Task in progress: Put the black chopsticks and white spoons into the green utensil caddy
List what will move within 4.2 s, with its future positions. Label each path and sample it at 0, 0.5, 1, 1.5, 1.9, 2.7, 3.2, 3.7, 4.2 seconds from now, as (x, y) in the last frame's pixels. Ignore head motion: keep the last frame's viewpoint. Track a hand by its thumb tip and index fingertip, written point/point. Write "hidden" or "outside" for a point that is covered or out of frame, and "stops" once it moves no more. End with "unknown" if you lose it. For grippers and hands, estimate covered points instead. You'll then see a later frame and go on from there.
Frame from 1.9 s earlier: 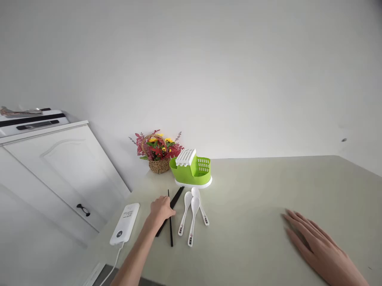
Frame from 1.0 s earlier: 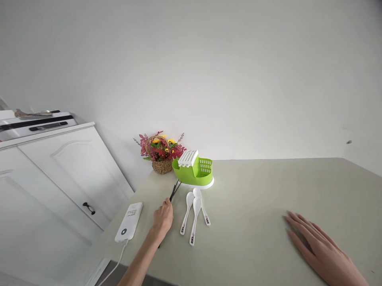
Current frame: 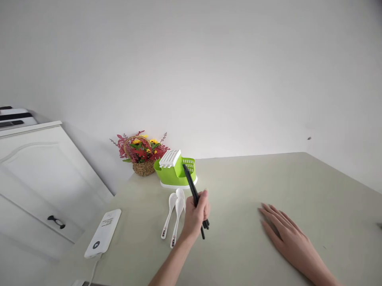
bunch of black chopsticks: (196, 199) (217, 200) (219, 204) (218, 203) (219, 204) (226, 221) (228, 226) (226, 234) (226, 234)
left hand: (207, 192)/(201, 211) (225, 192)/(219, 210) (225, 197)/(219, 214) (225, 200)/(219, 217) (221, 205)/(223, 214) (218, 240)/(223, 227) (231, 237)/(224, 224) (163, 232)/(161, 244) (160, 235)/(160, 232)

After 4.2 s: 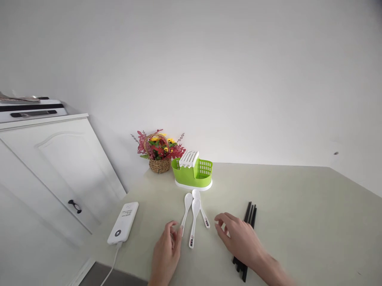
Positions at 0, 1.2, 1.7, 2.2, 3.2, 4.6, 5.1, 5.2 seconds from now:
bunch of white spoons: (194, 216) (195, 219) (194, 222) (191, 223) (242, 227) (291, 241) stops
left hand: (181, 229)/(179, 227) (187, 236)/(185, 244) (191, 242)/(189, 248) (190, 244)/(190, 249) (188, 242)/(189, 242) (191, 240)/(190, 242) stops
right hand: (219, 222)/(216, 224) (202, 231)/(204, 223) (194, 228)/(198, 219) (190, 232)/(194, 223) (238, 225)/(246, 242) (294, 249)/(306, 264) (298, 249)/(302, 255) (297, 250)/(302, 255)

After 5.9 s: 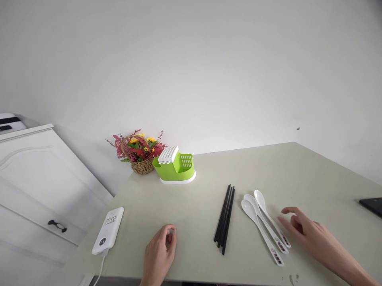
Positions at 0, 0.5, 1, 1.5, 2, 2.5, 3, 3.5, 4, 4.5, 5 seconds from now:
pair of black chopsticks: hidden hidden hidden hidden hidden hidden (214, 208) (201, 196) (203, 197) (199, 194) (194, 191)
green utensil caddy: (174, 167) (175, 166) (211, 161) (232, 161) (228, 162) stops
left hand: (175, 232)/(174, 232) (171, 154)/(169, 150) (221, 149)/(215, 145) (230, 157)/(224, 147) (214, 195)/(211, 201) (223, 211)/(213, 208) (215, 210)/(213, 207) (200, 199)/(202, 196) (202, 197)/(200, 197) (199, 195)/(199, 197) (194, 190)/(198, 193)
right hand: (281, 219)/(283, 218) (291, 217)/(289, 218) (290, 215)/(289, 217) (291, 215)/(289, 217) (291, 216)/(292, 218) (291, 216)/(295, 218) stops

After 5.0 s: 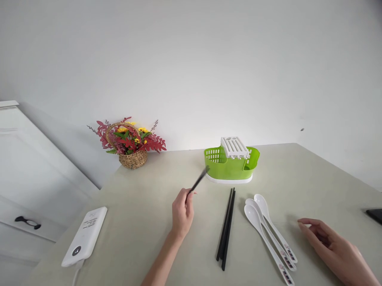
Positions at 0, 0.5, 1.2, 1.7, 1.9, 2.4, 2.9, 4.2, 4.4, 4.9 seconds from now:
pair of black chopsticks: (190, 193) (180, 191) (193, 190) (207, 200) (209, 201) (218, 200) (218, 199) (216, 194) stops
left hand: (191, 193)/(196, 196) (183, 190)/(187, 198) (195, 192)/(199, 198) (206, 205)/(209, 213) (208, 207)/(215, 210) (220, 216)/(227, 217) (220, 216)/(228, 215) (217, 213)/(223, 215) (217, 214)/(220, 211) (214, 211)/(221, 209)
right hand: (300, 227)/(301, 226) (300, 227)/(300, 226) (295, 222)/(292, 218) (214, 190)/(212, 184) (215, 180)/(222, 195) (214, 182)/(220, 196) (217, 184)/(220, 196) (214, 177)/(217, 186) (215, 177)/(220, 188) (216, 178)/(222, 188)

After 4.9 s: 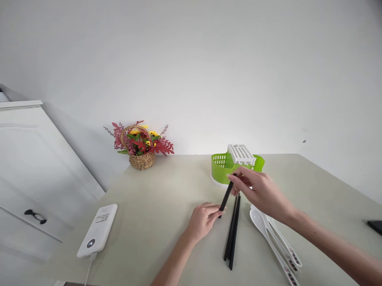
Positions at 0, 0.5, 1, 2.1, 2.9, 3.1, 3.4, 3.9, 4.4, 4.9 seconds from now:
pair of black chopsticks: (227, 194) (228, 195) (228, 196) (235, 165) (225, 155) (225, 154) (226, 150) stops
left hand: (224, 211)/(229, 210) (227, 215)/(230, 217) (228, 216)/(228, 213) (223, 213)/(224, 221) (220, 212)/(217, 225) (220, 211)/(217, 225) (219, 210)/(217, 224) (226, 215)/(221, 220) (234, 224)/(223, 220) (232, 219)/(224, 217)
right hand: (230, 177)/(235, 187) (232, 180)/(236, 189) (231, 180)/(235, 189) (242, 144)/(247, 152) (222, 137)/(228, 143) (224, 137)/(229, 140) (235, 147)/(236, 140) (294, 224)/(290, 202) (292, 223)/(290, 205) (294, 220)/(291, 206)

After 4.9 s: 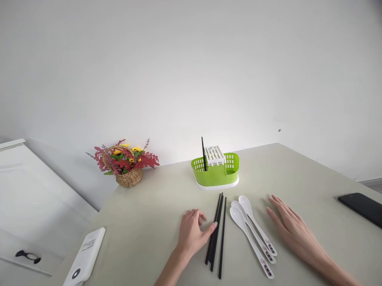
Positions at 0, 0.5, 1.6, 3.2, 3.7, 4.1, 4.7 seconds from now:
pair of black chopsticks: (213, 226) (207, 224) (189, 198) (194, 218) (204, 217) (176, 152) (201, 152)
left hand: (213, 224)/(206, 223) (207, 223)/(203, 220) (190, 207)/(191, 205) (207, 220)/(207, 223) (189, 208)/(194, 212) (174, 151)/(172, 152) (203, 149)/(201, 152)
right hand: (270, 214)/(269, 200) (271, 212)/(268, 201) (271, 213)/(269, 203) (225, 231)/(234, 249) (252, 236)/(247, 233) (288, 222)/(284, 219) (283, 221)/(281, 222)

